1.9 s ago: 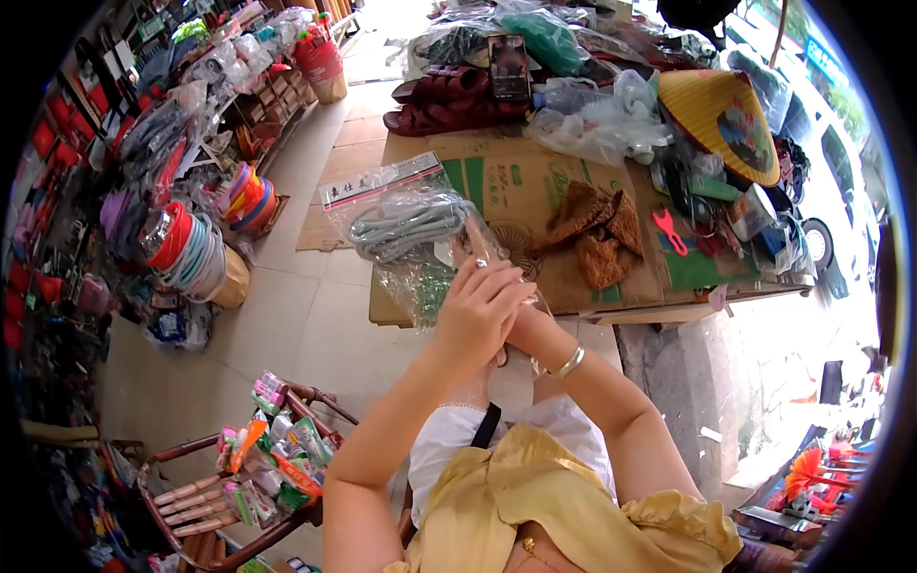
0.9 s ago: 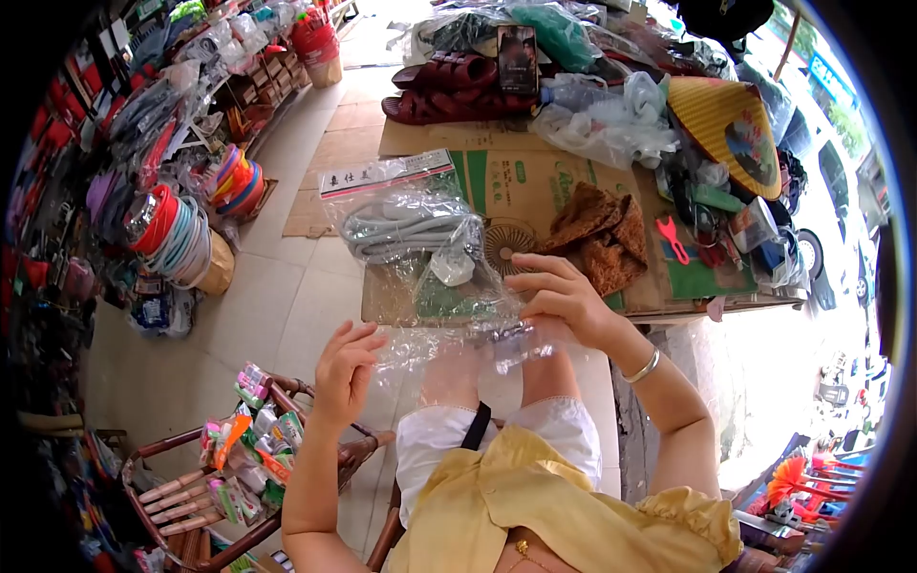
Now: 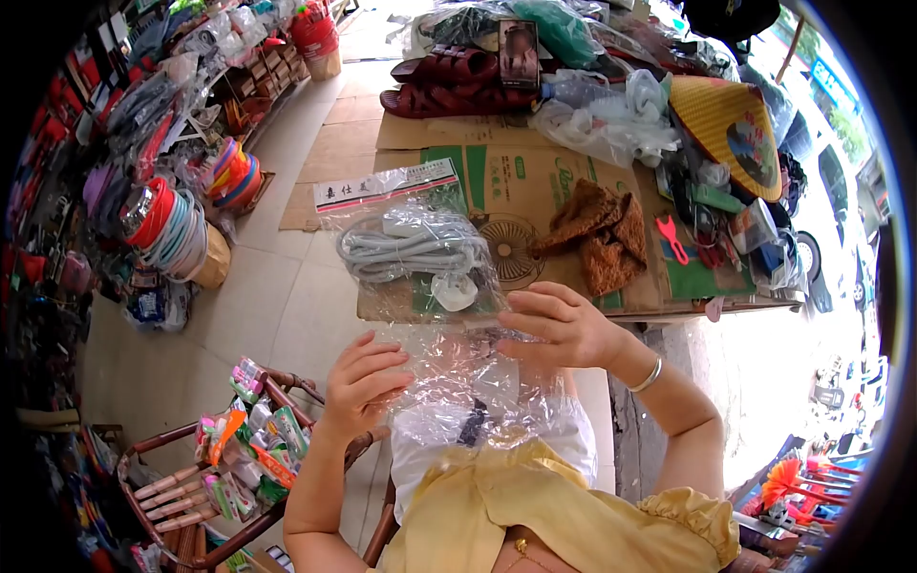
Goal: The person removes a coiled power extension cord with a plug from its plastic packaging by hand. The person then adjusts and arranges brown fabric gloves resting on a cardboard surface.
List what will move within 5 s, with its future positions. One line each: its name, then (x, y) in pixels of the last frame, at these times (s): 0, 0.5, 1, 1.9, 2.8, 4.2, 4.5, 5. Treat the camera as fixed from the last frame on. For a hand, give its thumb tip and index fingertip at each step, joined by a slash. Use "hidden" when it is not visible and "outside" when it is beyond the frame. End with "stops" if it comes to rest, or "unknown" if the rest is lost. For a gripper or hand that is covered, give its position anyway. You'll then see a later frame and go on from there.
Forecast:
grey extension cord in clear plastic bag: (410, 248) (412, 250) (407, 251) (403, 259) (409, 251) (409, 207) (438, 274) (453, 276)
left hand: (405, 386)/(406, 378) (403, 393)/(410, 386) (408, 396)/(415, 388) (341, 267)/(338, 261) (339, 231)/(333, 256) (305, 225)/(301, 209) (367, 333)/(377, 326) (418, 266)/(400, 212)
right hand: (533, 345)/(515, 341) (525, 384)/(517, 346) (549, 353)/(543, 341) (489, 215)/(489, 225) (453, 206)/(466, 212) (486, 193)/(486, 174) (511, 293)/(504, 286) (500, 248)/(493, 194)

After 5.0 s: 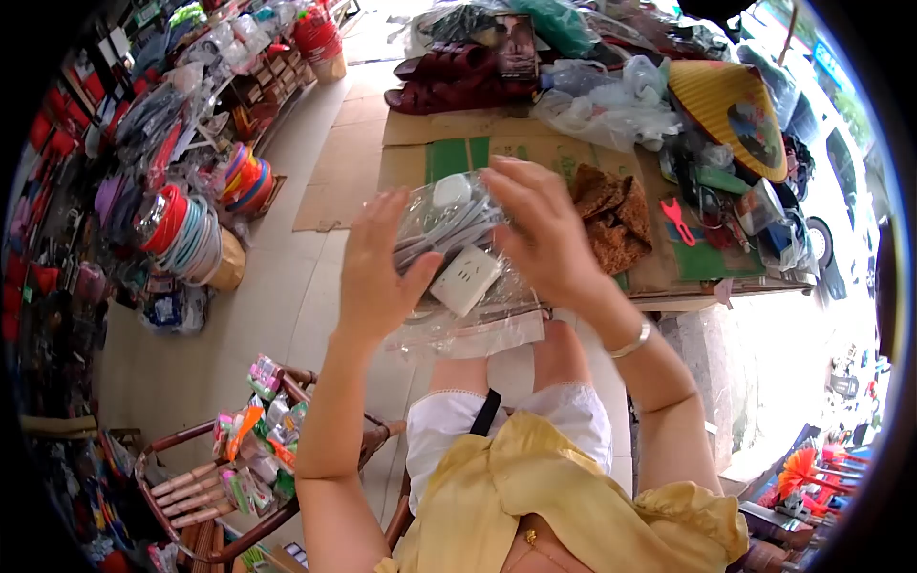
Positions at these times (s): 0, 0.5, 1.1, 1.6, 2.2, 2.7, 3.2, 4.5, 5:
grey extension cord in clear plastic bag: (456, 258) (442, 253) (427, 306) (415, 390) (349, 401) (238, 459) (234, 489) stops
left hand: (423, 250)/(403, 199) (421, 273)/(372, 229) (393, 352)/(374, 326) (387, 431)/(374, 407) (333, 438)/(319, 428) (236, 493)/(240, 488) (231, 512)/(244, 503) (282, 396)/(281, 392) (270, 376)/(283, 378)
right hand: (500, 229)/(488, 176) (471, 266)/(497, 207) (473, 326)/(480, 301) (452, 389)/(453, 352) (376, 392)/(365, 383) (382, 370)/(371, 363) (405, 374)/(398, 370) (538, 328)/(544, 318) (543, 322)/(557, 311)

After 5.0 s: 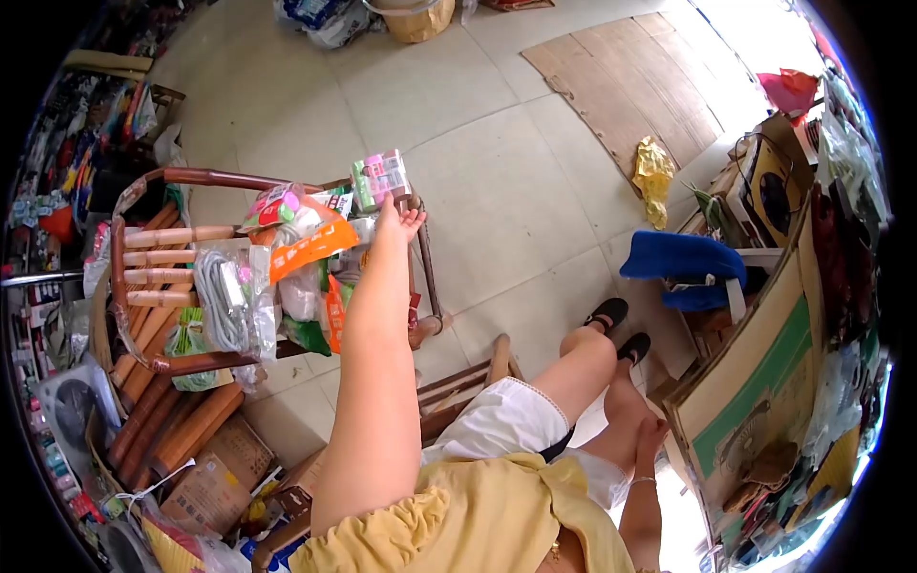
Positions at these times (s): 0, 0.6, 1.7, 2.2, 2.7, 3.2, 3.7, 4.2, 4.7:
small pink and green packet: (380, 179) (380, 179) (266, 208) (262, 210) (269, 218) stops
left hand: (388, 191)/(399, 203) (383, 189)/(390, 199) (243, 218)/(263, 208) (243, 216)/(264, 202) (297, 190)/(314, 191) (585, 444)/(590, 432) (563, 439)/(558, 432) (567, 456)/(561, 442) (570, 429)/(588, 405)
right hand: (646, 419)/(658, 419) (651, 423)/(664, 425) (645, 416)/(664, 410) (642, 421)/(661, 413) (638, 428)/(654, 420) (643, 443)/(660, 435) (642, 445)/(659, 439) (636, 445)/(655, 437) (699, 553)/(729, 543)

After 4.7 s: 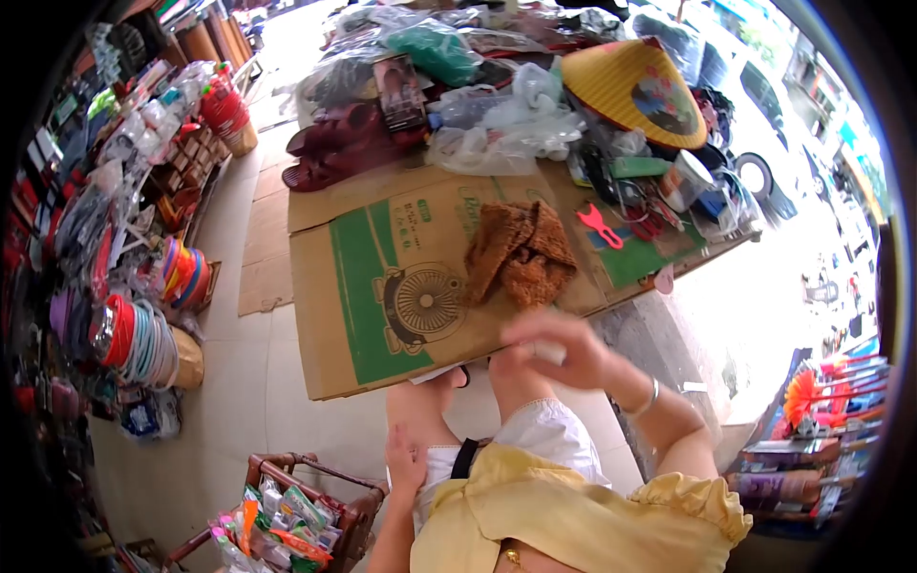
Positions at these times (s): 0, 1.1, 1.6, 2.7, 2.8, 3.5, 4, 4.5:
brown fabric gloves: (521, 254) (468, 282) stops
thin translucent white plastic bag: (494, 148) (480, 149) (404, 256) (436, 340) (434, 347) (504, 347) (468, 340) (495, 347)
left hand: (423, 446)/(404, 426) (436, 290)/(408, 254) (419, 306)/(404, 285) (406, 333)/(418, 310) (415, 337)/(431, 314) (457, 384)/(477, 333) (506, 388)/(481, 329) (506, 373)/(502, 364)
right hand: (524, 372)/(510, 332) (515, 164)/(518, 149) (428, 339)/(415, 316) (424, 409)/(426, 353) (423, 400)/(415, 372) (458, 366)/(469, 356) (487, 310)/(444, 324) (521, 331)/(470, 295)

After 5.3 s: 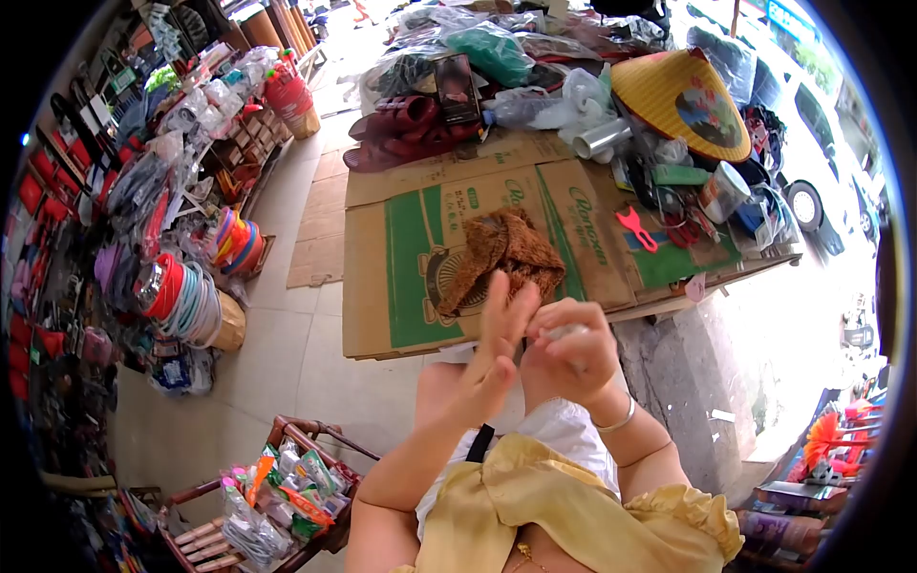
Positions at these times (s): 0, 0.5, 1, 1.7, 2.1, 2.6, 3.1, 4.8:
left hand: (487, 354)/(503, 278) (432, 288)/(421, 265) (459, 280)/(441, 265) (512, 293)/(494, 280) (452, 287)/(433, 275) (445, 282)/(438, 272) (427, 281)/(425, 269) (420, 284)/(421, 275)
right hand: (527, 355)/(546, 344) (744, 330)/(695, 354) (811, 211)/(821, 201) (714, 390)/(724, 379) (668, 404)/(674, 398) (643, 386)/(644, 380) (501, 243)/(491, 233) (473, 267)/(466, 258)

